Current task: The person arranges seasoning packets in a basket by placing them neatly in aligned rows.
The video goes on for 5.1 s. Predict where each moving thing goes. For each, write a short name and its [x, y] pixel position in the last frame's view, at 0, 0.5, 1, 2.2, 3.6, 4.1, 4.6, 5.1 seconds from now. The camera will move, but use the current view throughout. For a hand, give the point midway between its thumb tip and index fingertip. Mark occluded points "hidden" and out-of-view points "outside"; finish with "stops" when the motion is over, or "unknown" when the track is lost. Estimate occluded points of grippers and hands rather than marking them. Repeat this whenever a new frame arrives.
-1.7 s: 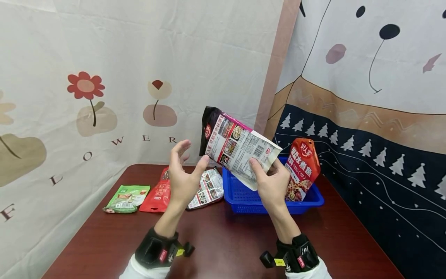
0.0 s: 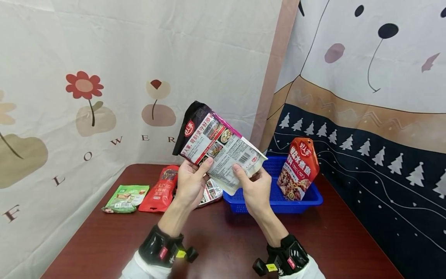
purple and cream seasoning pouch: [217, 147] [207, 146] [222, 163] [231, 178] [245, 167] [244, 166] [245, 165] [238, 158]
left hand: [210, 154] [199, 149] [212, 158] [222, 169] [247, 184] [238, 182] [236, 179] [231, 172]
right hand: [238, 163] [249, 157] [248, 156] [244, 163] [257, 157] [254, 158] [255, 158] [250, 157]

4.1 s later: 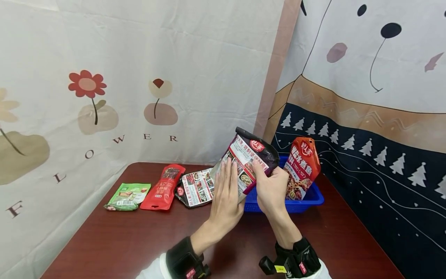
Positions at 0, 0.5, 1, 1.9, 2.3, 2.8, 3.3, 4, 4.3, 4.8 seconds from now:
purple and cream seasoning pouch: [245, 165] [246, 164] [239, 157] [237, 166] [241, 171] [243, 173] [244, 173] [276, 157] [280, 160] [285, 163]
left hand: [240, 181] [237, 178] [232, 171] [227, 177] [230, 183] [232, 187] [234, 185] [247, 190] [250, 204] [249, 203]
right hand: [255, 157] [256, 157] [251, 156] [261, 153] [260, 160] [259, 159] [261, 158] [289, 149] [293, 154] [298, 160]

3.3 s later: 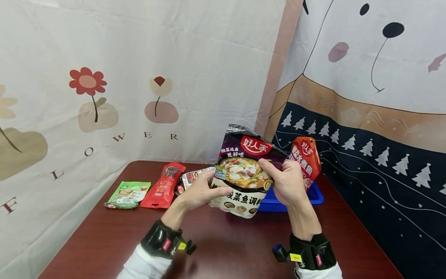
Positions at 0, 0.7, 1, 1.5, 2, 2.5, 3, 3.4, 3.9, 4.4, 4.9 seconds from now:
purple and cream seasoning pouch: [245, 172] [277, 156] [280, 159] [286, 162] [284, 171] [280, 170] stops
left hand: [234, 184] [247, 189] [250, 203] stops
right hand: [262, 157] [290, 148] [294, 153] [298, 159] [296, 170] [292, 172] [295, 170] [295, 170] [291, 168] [290, 157] [290, 148]

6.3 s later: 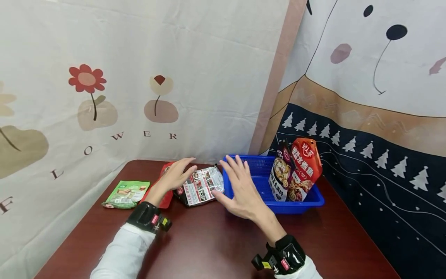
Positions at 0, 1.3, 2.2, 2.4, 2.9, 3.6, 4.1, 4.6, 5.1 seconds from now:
black-edged seasoning pouch with recipe photos: [200, 186] [202, 189] [199, 187] [197, 185] [194, 175] [206, 165] [211, 167] [216, 167] [224, 169]
left hand: [196, 164] [203, 177] [196, 170] [194, 167] [187, 158] [186, 146] [188, 146] [192, 148] [200, 152]
right hand: [217, 177] [231, 204] [231, 205] [231, 205] [232, 205] [231, 206] [228, 203] [233, 171] [234, 170]

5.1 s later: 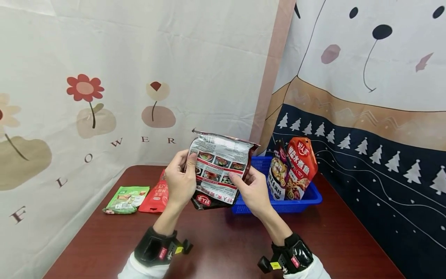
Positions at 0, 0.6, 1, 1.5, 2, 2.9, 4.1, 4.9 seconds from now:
black-edged seasoning pouch with recipe photos: [220, 170] [229, 168] [226, 176] [228, 189] [228, 188] [214, 159] [219, 152] [222, 152]
left hand: [197, 153] [198, 150] [209, 157] [225, 183] [225, 183] [200, 156] [206, 155] [210, 156]
right hand: [231, 170] [242, 166] [240, 172] [234, 184] [234, 184] [265, 155] [237, 169] [242, 165]

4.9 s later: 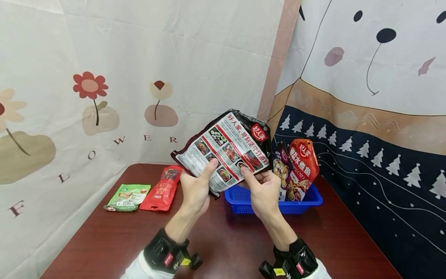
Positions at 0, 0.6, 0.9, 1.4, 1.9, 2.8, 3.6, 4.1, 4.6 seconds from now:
black-edged seasoning pouch with recipe photos: [224, 152] [242, 153] [236, 162] [233, 176] [232, 180] [223, 170] [218, 166] [223, 167] [224, 163]
left hand: [212, 156] [197, 147] [194, 143] [221, 168] [226, 171] [218, 161] [215, 159] [223, 164] [233, 170]
right hand: [244, 165] [262, 159] [259, 163] [254, 173] [253, 175] [248, 163] [217, 183] [218, 184] [224, 175]

